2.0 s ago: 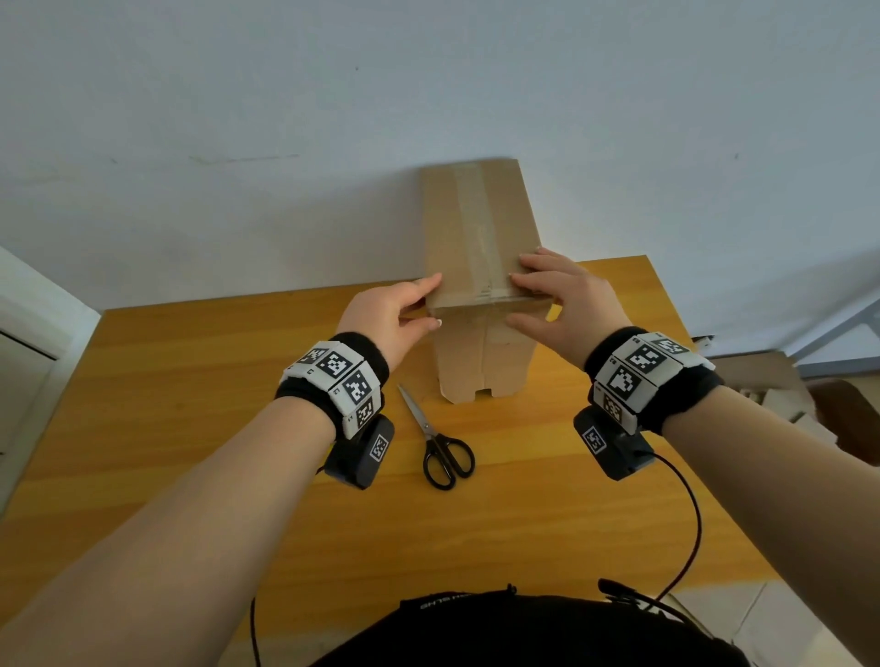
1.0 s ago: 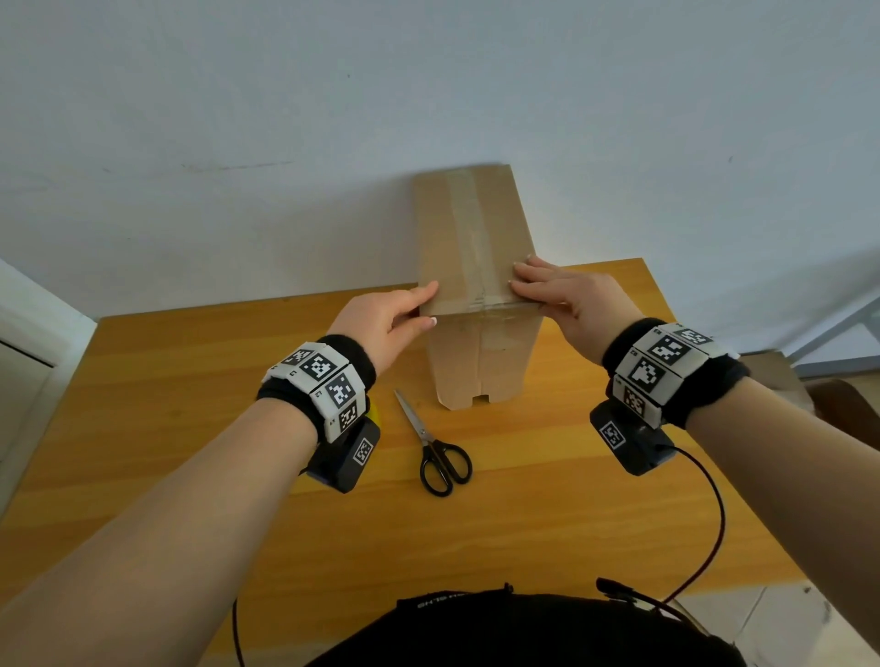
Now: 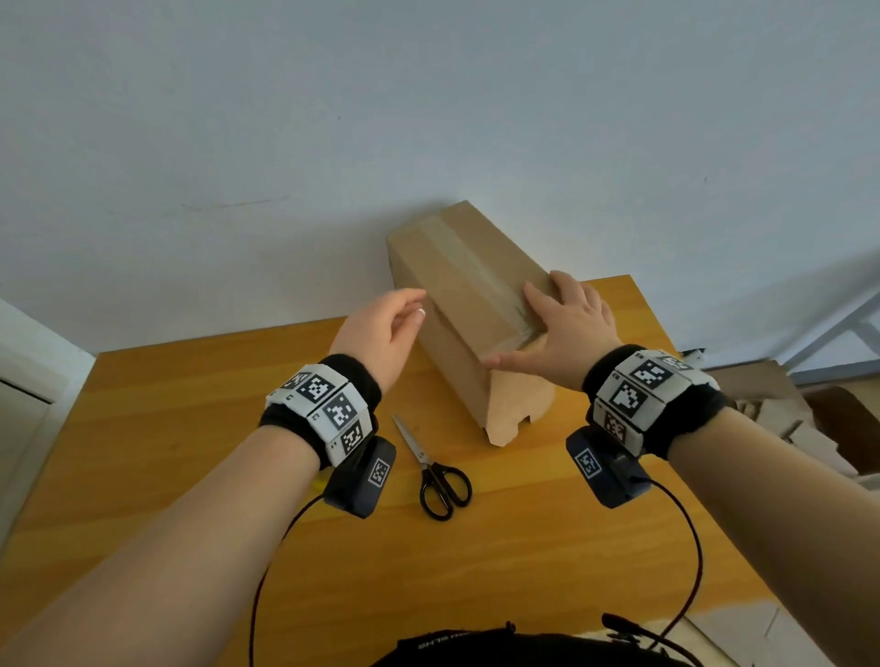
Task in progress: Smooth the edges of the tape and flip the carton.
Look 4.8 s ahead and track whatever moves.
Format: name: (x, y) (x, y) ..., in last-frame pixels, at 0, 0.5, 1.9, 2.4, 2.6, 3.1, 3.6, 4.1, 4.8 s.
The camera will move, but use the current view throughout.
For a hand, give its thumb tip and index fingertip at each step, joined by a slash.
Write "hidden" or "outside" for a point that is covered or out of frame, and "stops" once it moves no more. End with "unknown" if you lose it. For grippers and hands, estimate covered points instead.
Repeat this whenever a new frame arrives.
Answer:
brown cardboard carton: (474, 314) (481, 319) (515, 324) (518, 333) (513, 325) (477, 308) (465, 316) (465, 309) (464, 308)
yellowish roll of clear tape: (322, 480) (322, 480) (322, 480) (322, 480) (322, 480) (322, 480) (322, 480) (321, 469) (319, 454)
left hand: (421, 309)/(424, 284) (417, 299)/(382, 257) (487, 344)/(468, 283) (491, 352)/(456, 287) (482, 322)/(451, 286) (433, 307)/(389, 276) (437, 326)/(390, 299) (435, 343)/(409, 306) (329, 446)/(329, 421)
right hand: (483, 356)/(524, 280) (547, 350)/(520, 299) (492, 349)/(485, 281) (528, 361)/(588, 276) (530, 354)/(580, 271) (528, 299)/(537, 270) (461, 331)/(492, 271) (491, 306)/(491, 278) (346, 387)/(344, 394)

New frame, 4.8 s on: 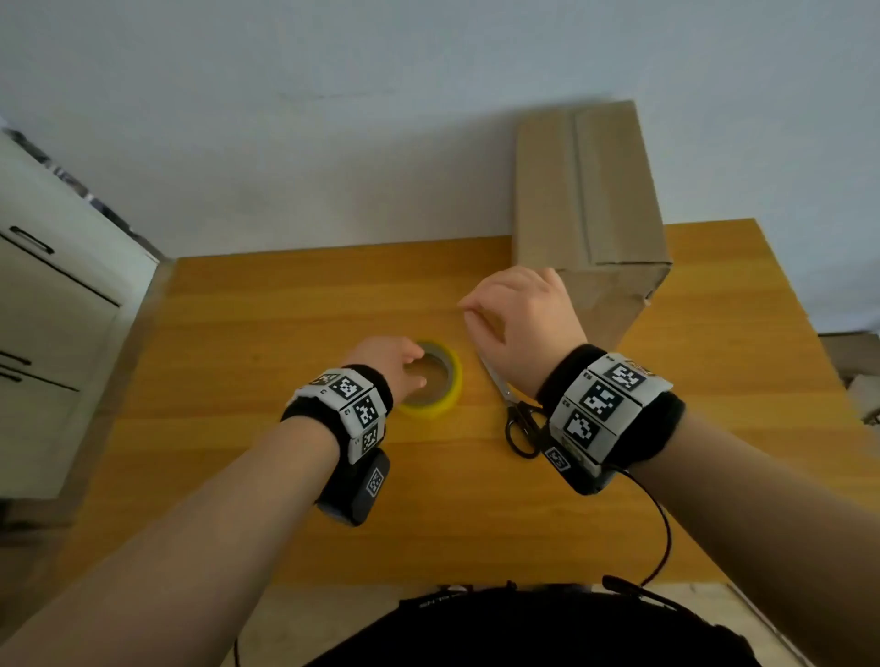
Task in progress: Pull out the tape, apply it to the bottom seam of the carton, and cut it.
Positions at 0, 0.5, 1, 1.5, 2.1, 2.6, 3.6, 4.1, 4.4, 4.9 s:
yellowish roll of clear tape: (428, 380) (402, 362) (379, 341) (368, 386) (418, 501) (492, 523) (605, 292) (609, 289) (597, 290) (620, 284)
left hand: (424, 373)/(420, 347) (431, 397)/(430, 378) (445, 351)/(441, 338) (459, 345)/(454, 352) (490, 334)/(458, 363) (516, 307)/(451, 324) (543, 244)/(475, 246) (540, 250)/(475, 264) (538, 252)/(474, 269) (538, 252)/(481, 266)
right hand: (470, 311)/(464, 319) (482, 355)/(478, 355) (455, 330)/(468, 293) (481, 315)/(485, 322) (561, 306)/(568, 325) (663, 250)/(672, 271) (711, 256)/(719, 271) (706, 254)/(714, 273) (700, 260)/(707, 275) (678, 273)/(687, 277)

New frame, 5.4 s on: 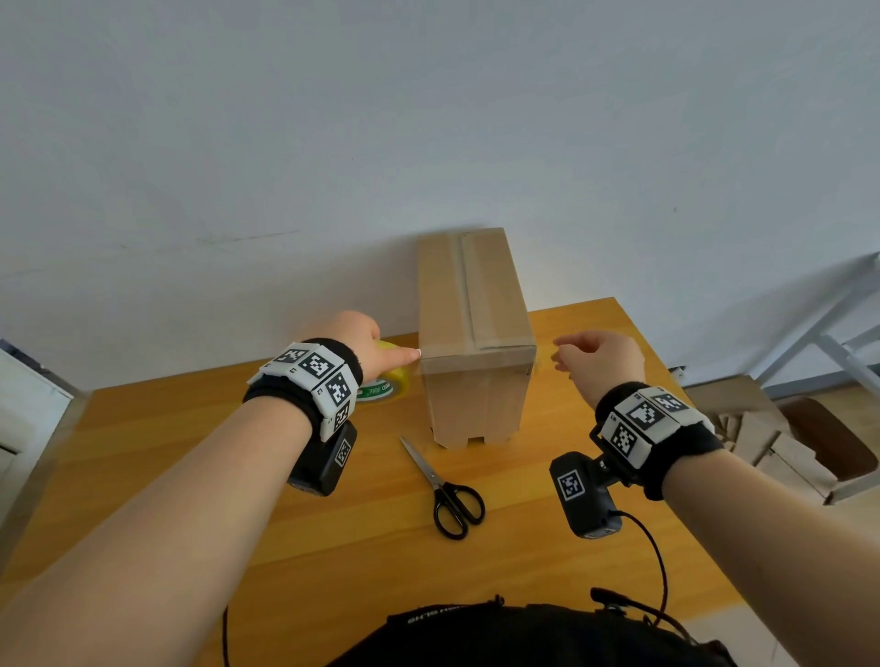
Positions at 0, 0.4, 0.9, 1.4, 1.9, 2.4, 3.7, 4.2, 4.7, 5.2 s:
brown cardboard carton: (474, 331) (474, 331) (474, 331) (475, 328) (468, 321) (466, 323) (460, 316) (459, 316) (462, 333) (462, 333)
yellowish roll of clear tape: (373, 373) (376, 373) (376, 380) (384, 392) (378, 395) (367, 390) (362, 414) (372, 412) (368, 415) (370, 426)
left hand: (420, 346)/(373, 364) (422, 347)/(375, 364) (422, 349)/(373, 365) (411, 346)/(390, 374) (404, 349)/(390, 375) (378, 343)/(365, 376) (384, 368)/(367, 382) (385, 368)/(395, 363) (386, 367)/(398, 364) (386, 376)/(396, 374)
right hand: (567, 348)/(553, 342) (553, 359)/(527, 345) (460, 371)/(448, 328) (446, 387)/(449, 332) (393, 393)/(414, 329) (410, 392)/(425, 341) (416, 352)/(433, 342) (421, 356)/(433, 341) (428, 358)/(439, 359) (444, 496)/(455, 487)

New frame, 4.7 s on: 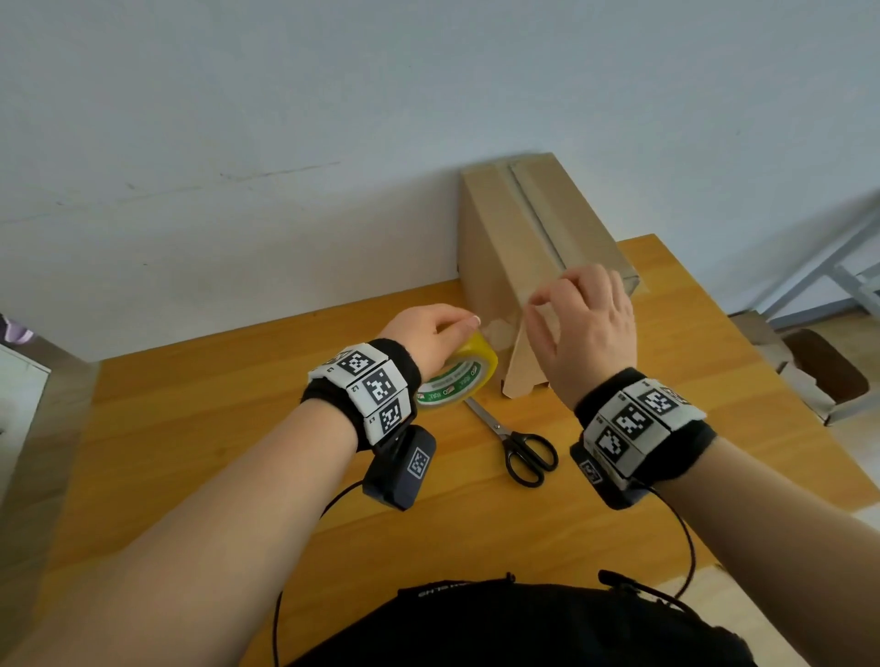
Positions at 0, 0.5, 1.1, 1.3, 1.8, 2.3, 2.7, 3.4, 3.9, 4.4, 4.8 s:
yellowish roll of clear tape: (454, 369) (463, 381) (453, 382) (449, 380) (444, 385) (446, 388) (445, 387) (440, 400) (413, 444) (420, 441) (438, 439)
black-handled scissors: (512, 440) (509, 441) (512, 443) (531, 436) (530, 429) (527, 399) (526, 399) (525, 412) (505, 452) (495, 452) (495, 452)
left hand: (476, 315)/(478, 312) (474, 325)/(476, 323) (466, 330)/(471, 327) (468, 329)/(469, 327) (464, 326)/(467, 325) (466, 324)/(468, 324) (463, 325)/(467, 324) (458, 340)/(466, 345) (426, 386)/(437, 392) (440, 385)/(447, 389) (458, 383)/(461, 385)
right hand: (530, 302)/(540, 302) (522, 447)/(529, 437) (529, 464)/(523, 428) (533, 474)/(531, 441) (502, 455)/(516, 432) (498, 408)/(510, 411) (499, 408)/(513, 411) (498, 429)/(521, 421) (510, 474)/(522, 456) (481, 415)/(482, 410) (477, 393)/(474, 380)

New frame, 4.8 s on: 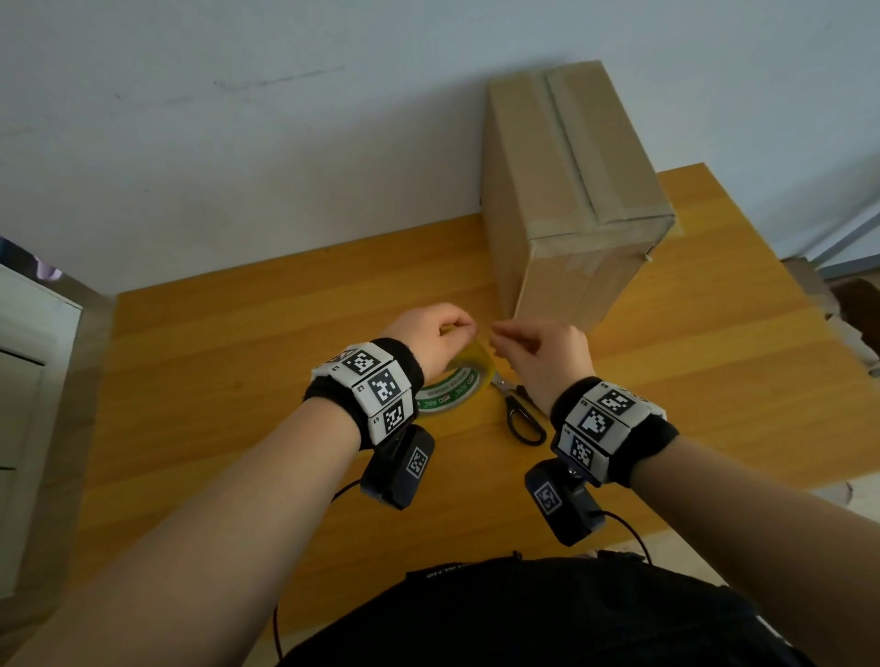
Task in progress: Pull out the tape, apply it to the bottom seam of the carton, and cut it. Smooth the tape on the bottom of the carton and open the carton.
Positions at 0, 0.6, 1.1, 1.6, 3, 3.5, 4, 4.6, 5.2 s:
yellowish roll of clear tape: (450, 375) (439, 370) (411, 386) hidden hidden (579, 400) stops
left hand: (474, 321)/(477, 323) (471, 350)/(451, 337) (448, 405)/(425, 393) (492, 259)/(500, 234) (534, 246)/(528, 217) (544, 244)/(537, 220) (554, 242)/(536, 220) (566, 250)/(556, 235) (566, 236)/(548, 243)
right hand: (494, 332)/(491, 319) (508, 347)/(520, 310) (529, 348)/(522, 336) (625, 281)/(630, 304) (671, 218)/(672, 230) (680, 212)/(669, 185) stops

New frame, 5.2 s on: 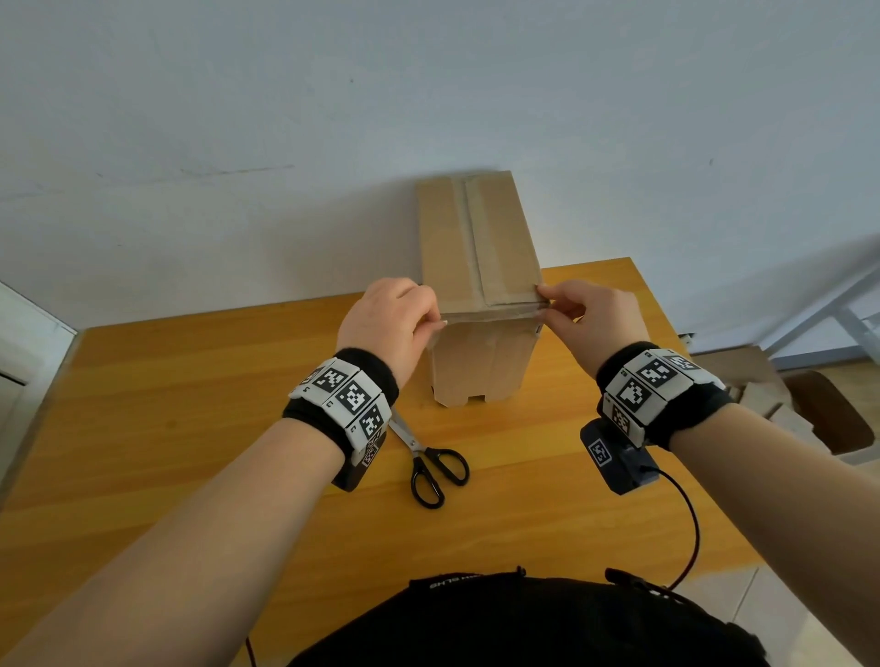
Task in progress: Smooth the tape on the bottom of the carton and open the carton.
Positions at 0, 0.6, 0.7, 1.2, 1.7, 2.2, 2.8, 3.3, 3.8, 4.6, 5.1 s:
left hand: (440, 320)/(426, 324) (432, 327)/(431, 277) (435, 329)/(429, 281) (431, 337)/(413, 285) (425, 328)/(420, 319) (438, 318)/(421, 298) (435, 319)/(431, 320) (447, 313)/(442, 279) (442, 315)/(445, 280) (436, 315)/(443, 281) (454, 318)/(440, 285)
right hand: (541, 306)/(536, 285) (539, 305)/(535, 284) (538, 305)/(534, 284) (541, 306)/(537, 287) (543, 309)/(539, 286) (541, 306)/(537, 285) (541, 297)/(536, 291) (536, 304)/(538, 286) (538, 311)/(539, 287) (521, 314)/(520, 292) (523, 320)/(521, 283)

